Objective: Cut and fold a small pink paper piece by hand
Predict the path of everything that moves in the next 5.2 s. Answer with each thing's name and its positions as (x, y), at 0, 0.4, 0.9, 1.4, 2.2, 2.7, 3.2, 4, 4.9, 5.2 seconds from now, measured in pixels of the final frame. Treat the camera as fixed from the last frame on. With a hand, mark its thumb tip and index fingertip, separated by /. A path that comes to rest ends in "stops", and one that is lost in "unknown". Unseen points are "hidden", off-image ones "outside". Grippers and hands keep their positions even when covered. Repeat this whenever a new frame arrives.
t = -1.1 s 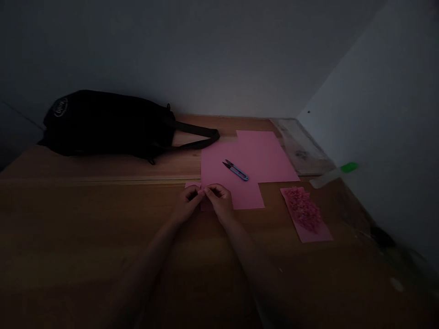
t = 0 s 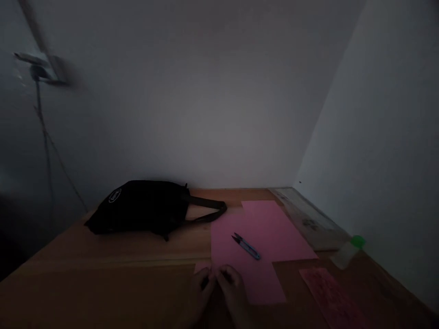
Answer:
left hand: (216, 271)/(211, 284) (216, 272)/(212, 286) (214, 271)/(216, 273) stops

